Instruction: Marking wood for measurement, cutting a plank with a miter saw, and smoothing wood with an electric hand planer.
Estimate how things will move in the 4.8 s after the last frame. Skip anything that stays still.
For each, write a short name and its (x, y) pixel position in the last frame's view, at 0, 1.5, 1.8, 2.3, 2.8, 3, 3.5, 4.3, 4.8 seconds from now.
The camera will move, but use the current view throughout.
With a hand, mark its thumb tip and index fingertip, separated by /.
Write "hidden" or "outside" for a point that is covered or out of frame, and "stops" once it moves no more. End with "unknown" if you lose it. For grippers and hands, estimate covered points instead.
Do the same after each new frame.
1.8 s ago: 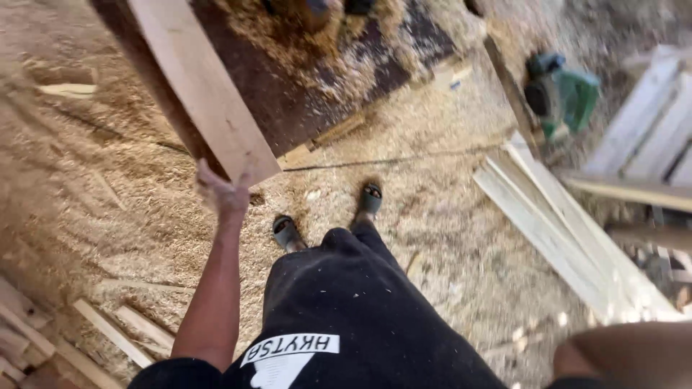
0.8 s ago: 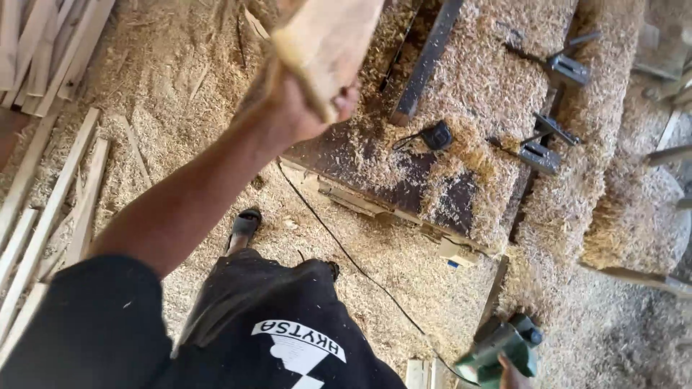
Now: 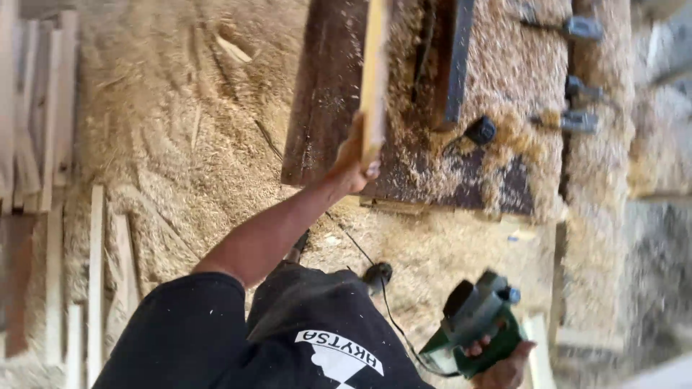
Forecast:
light wooden plank: (374, 70) (364, 158) (362, 118) (360, 147) (358, 191) (367, 123) (355, 100) (354, 140) (353, 158)
green electric hand planer: (476, 324) (301, 261) (305, 191) (309, 263) (320, 138) (307, 201) (312, 161) (302, 240) (351, 62)
left hand: (367, 110)/(387, 130) (349, 193)/(371, 206) (350, 188)/(371, 200) (343, 178)/(371, 195) (345, 180)/(371, 190) (355, 188)/(372, 195) (345, 180)/(371, 191) (342, 184)/(362, 203) (333, 208)/(356, 231)
right hand: (531, 341)/(497, 322) (358, 283)/(346, 280) (368, 181)/(357, 193) (373, 280)/(359, 278) (372, 106)/(363, 124) (373, 195)/(360, 204) (372, 134)/(360, 152) (362, 256)/(350, 258) (400, 8)/(386, 36)

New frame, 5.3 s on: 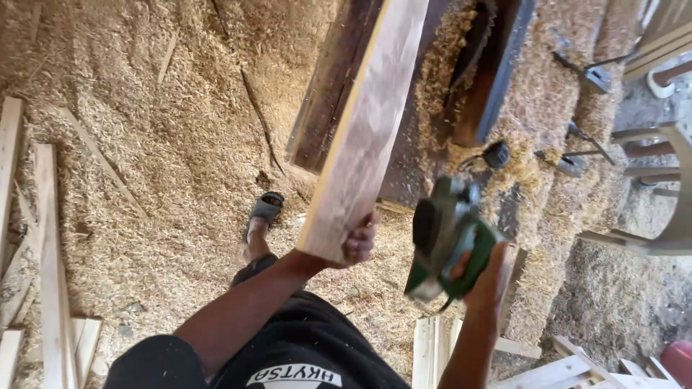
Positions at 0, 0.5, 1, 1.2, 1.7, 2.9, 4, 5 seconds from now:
light wooden plank: (365, 124) (539, 146) (514, 147) (404, 170) (375, 183) (375, 184) (342, 238) (432, 90)
green electric hand planer: (452, 243) outside outside (450, 381) (368, 317) (419, 118) (384, 166) (438, 352)
left hand: (349, 202)/(371, 220) (556, 109)/(621, 147) (521, 115)/(545, 143) (386, 202)/(391, 183) (353, 205)/(369, 231) (358, 198)/(370, 222) (321, 286)/(324, 276) (474, 119)/(487, 138)
right hand: (507, 240)/(478, 238) outside outside outside (406, 352)/(378, 335) (461, 83)/(442, 94) (428, 164)/(404, 170) (490, 361)/(460, 347)

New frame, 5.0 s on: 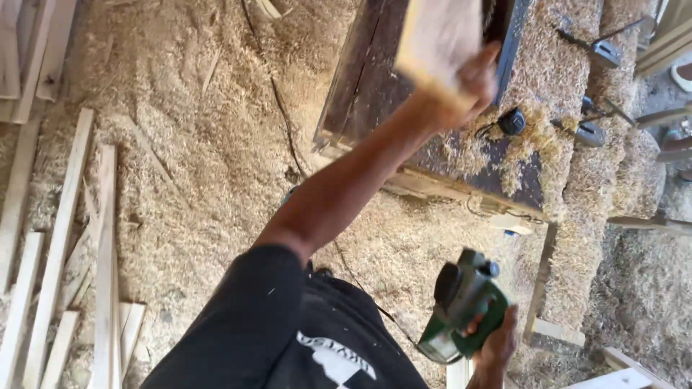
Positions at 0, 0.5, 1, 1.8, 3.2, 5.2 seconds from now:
light wooden plank: (438, 43) (532, 37) (455, 101) (388, 157) (404, 97) (400, 124)
green electric hand planer: (465, 308) (468, 386) (462, 357) (384, 227) (398, 138) (455, 41)
left hand: (476, 64)/(490, 80) (515, 1)/(562, 19) unknown
right hand: (519, 311)/(487, 301) outside/(489, 371) (511, 366)/(483, 350) (415, 246)/(393, 248) (431, 133)/(410, 148) (497, 0)/(479, 18)

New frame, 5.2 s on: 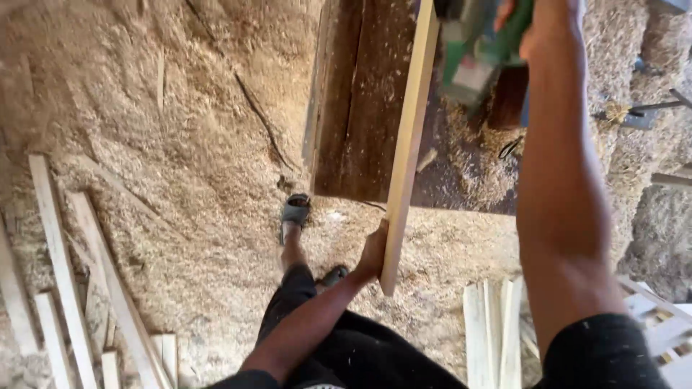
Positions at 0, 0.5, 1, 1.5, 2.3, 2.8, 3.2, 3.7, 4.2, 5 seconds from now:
light wooden plank: (409, 140) (412, 171) (607, 144) (607, 140) (410, 202) (416, 130) (409, 181) (415, 144) (415, 187) (420, 203)
green electric hand planer: (481, 45) (489, 331) outside outside (435, 378) (438, 260) (425, 335) (429, 268) (455, 104) outside
left hand: (383, 223)/(396, 244) (399, 224)/(425, 249) (637, 86)/outside (621, 90)/(688, 143) (405, 230)/(412, 234) (406, 237)/(401, 234) (391, 231)/(406, 238) (395, 235)/(406, 245) (394, 234)/(411, 248) (413, 219)/(435, 257)
right hand: outside/(518, 8) (546, 333)/(510, 330) outside outside outside (484, 264)/(453, 256) (464, 371)/(438, 349) (469, 285)/(443, 274) (507, 51)/(487, 67) outside

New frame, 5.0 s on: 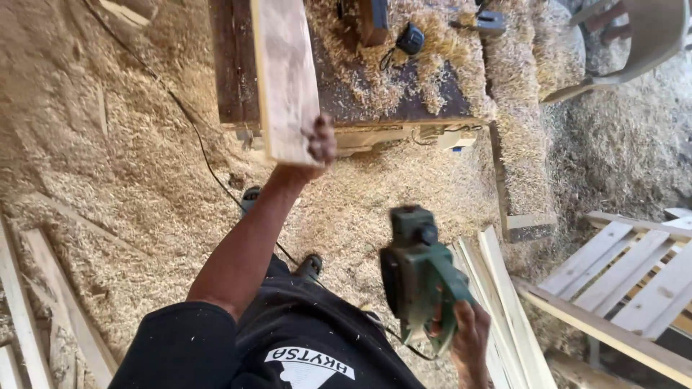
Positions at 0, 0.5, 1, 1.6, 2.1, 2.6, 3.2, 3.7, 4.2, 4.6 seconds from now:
light wooden plank: (287, 76) hidden hidden (313, 121) (308, 88) (311, 107) (321, 165) (312, 110) (298, 52) (311, 102)
green electric hand planer: (424, 281) (458, 302) (453, 297) (361, 212) (319, 120) (321, 166) (308, 84) (326, 183) (301, 90) outside
right hand: (465, 302)/(443, 296) (499, 316)/(472, 307) (491, 307)/(464, 315) (393, 233)/(379, 238) (344, 112)/(333, 132) (351, 172)/(338, 187) (318, 30)/(307, 55) (349, 199)/(350, 202) (324, 71)/(316, 100) outside

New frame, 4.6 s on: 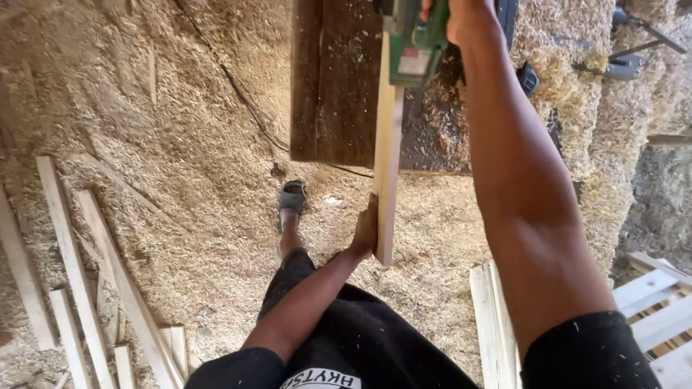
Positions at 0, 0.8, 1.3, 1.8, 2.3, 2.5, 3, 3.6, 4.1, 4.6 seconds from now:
light wooden plank: (387, 146) (379, 144) (506, 107) (521, 66) (392, 154) (380, 182) (393, 119) (403, 136) (387, 180) (394, 164)
green electric hand planer: (413, 35) outside outside outside (480, 365) (460, 333) (406, 240) outside (408, 81) (480, 370)
left hand: (371, 196)/(390, 215) (367, 188)/(424, 204) (504, 74)/(586, 98) (510, 24)/(591, 40) (372, 241)/(387, 242) (363, 258)/(381, 270) (395, 264)/(397, 247) (377, 240)/(395, 255) (371, 233)/(388, 257) (384, 206)/(399, 231)
right hand: outside outside outside outside (532, 383)/(496, 376) (513, 353)/(477, 332) (438, 264)/(416, 260) outside (453, 45)/(428, 70) outside/(504, 378)

